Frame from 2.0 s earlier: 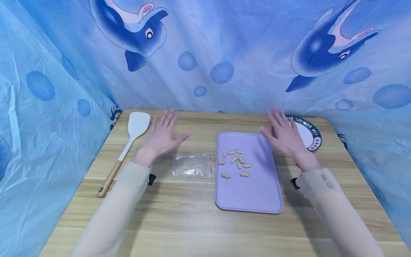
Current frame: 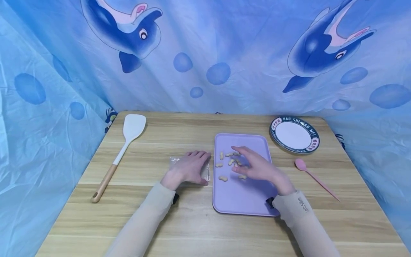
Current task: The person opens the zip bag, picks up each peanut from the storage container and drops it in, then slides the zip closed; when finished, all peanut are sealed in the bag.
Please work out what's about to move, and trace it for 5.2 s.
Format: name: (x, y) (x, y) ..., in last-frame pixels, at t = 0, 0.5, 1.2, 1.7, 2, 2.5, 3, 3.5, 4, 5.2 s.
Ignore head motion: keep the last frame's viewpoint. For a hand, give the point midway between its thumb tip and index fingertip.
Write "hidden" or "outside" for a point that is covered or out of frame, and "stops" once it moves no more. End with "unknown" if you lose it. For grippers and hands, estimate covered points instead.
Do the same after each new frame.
clear plastic zip bag: (189, 169) (190, 169) (196, 168) (203, 167) (205, 167) (209, 169) (209, 169) (209, 169) (209, 171) (204, 175)
left hand: (206, 170) (206, 169) (211, 167) (216, 163) (218, 163) (221, 165) (221, 166) (219, 160) (217, 166) (216, 170)

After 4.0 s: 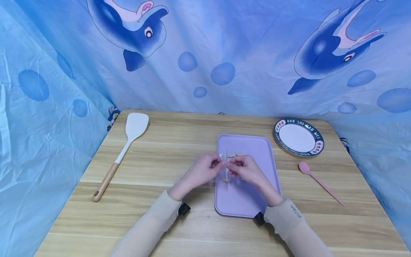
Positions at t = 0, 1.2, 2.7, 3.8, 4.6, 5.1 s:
left hand: (221, 167) (219, 171) (219, 171) (213, 172) (206, 173) (202, 172)
right hand: (224, 167) (218, 174) (220, 174) (227, 173) stops

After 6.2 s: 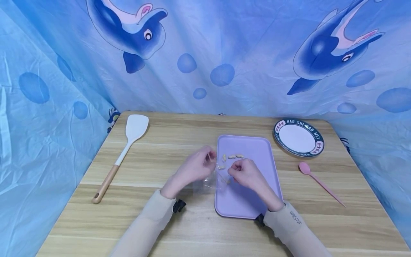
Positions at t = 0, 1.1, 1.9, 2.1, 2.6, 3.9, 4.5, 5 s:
peanut in shell: hidden hidden hidden (247, 170) (247, 170) (248, 169) (240, 162) (225, 166)
left hand: (212, 164) (222, 173) (220, 173) (219, 173) (217, 175) stops
right hand: (229, 175) (227, 176) (236, 166) (242, 161) (247, 163) (247, 172) (239, 166) (225, 169)

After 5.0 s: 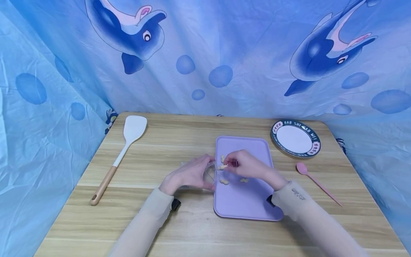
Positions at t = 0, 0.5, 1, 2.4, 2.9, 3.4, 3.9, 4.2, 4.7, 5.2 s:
peanut in shell: (223, 166) (217, 173) hidden hidden hidden hidden hidden hidden hidden hidden
peanut in shell: (243, 180) (243, 180) (243, 180) (243, 180) (243, 180) (243, 177) (240, 168) (234, 164) (222, 169) (218, 172)
right hand: (223, 169) (215, 176) (216, 174) (243, 181) (242, 183) (242, 182) (239, 173) (232, 169) (220, 173) (216, 176)

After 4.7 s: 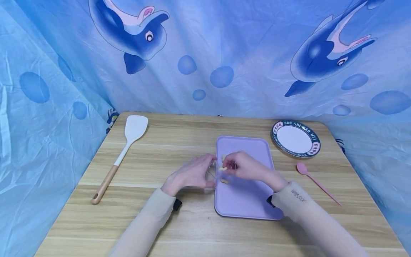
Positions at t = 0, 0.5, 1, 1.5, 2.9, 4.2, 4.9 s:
peanut in shell: (238, 156) (238, 156) (238, 156) (238, 156) (238, 156) (239, 152) (221, 167)
right hand: (221, 173) (217, 175) (213, 175) (219, 170) (239, 159) (238, 155) (222, 169)

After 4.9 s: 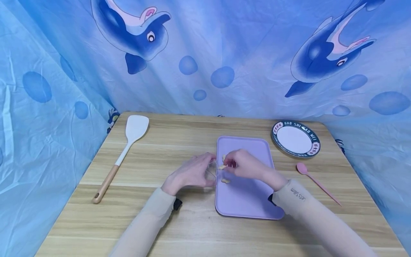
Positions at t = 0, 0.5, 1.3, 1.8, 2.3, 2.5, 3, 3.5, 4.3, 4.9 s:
peanut in shell: (241, 165) (241, 165) (241, 165) (241, 165) (241, 165) (241, 165) (241, 165) (241, 165) (240, 157) (224, 165)
right hand: (223, 169) (216, 174) (220, 170) (235, 161) (241, 164) (240, 167) (240, 170) (241, 170) (240, 162) (224, 170)

